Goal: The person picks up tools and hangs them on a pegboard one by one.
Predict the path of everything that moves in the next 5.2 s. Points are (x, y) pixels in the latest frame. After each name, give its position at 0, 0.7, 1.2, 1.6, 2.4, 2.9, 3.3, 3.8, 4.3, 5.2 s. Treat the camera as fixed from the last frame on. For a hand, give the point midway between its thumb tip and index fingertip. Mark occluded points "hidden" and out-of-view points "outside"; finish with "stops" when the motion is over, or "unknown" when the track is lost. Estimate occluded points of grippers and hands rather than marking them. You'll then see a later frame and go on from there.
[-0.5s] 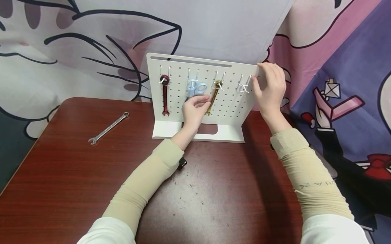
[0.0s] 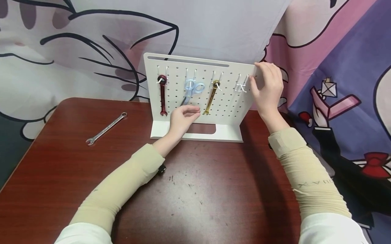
silver combination wrench: (107, 129) (107, 129) (107, 129) (107, 129) (108, 128) (109, 127) (109, 128) (109, 128) (109, 128) (136, 125)
left hand: (199, 111) (175, 130) (147, 133) (127, 129) (108, 124) (108, 126) (109, 126) (108, 127) (109, 128) (135, 125)

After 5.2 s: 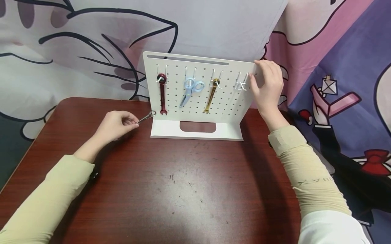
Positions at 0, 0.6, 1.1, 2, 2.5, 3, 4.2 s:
silver combination wrench: (136, 124) (165, 121) (189, 118) (228, 112) (234, 110) (232, 106) (230, 103)
left hand: (135, 124) (163, 120) (188, 118) (227, 110) (236, 107) (232, 103) (229, 100)

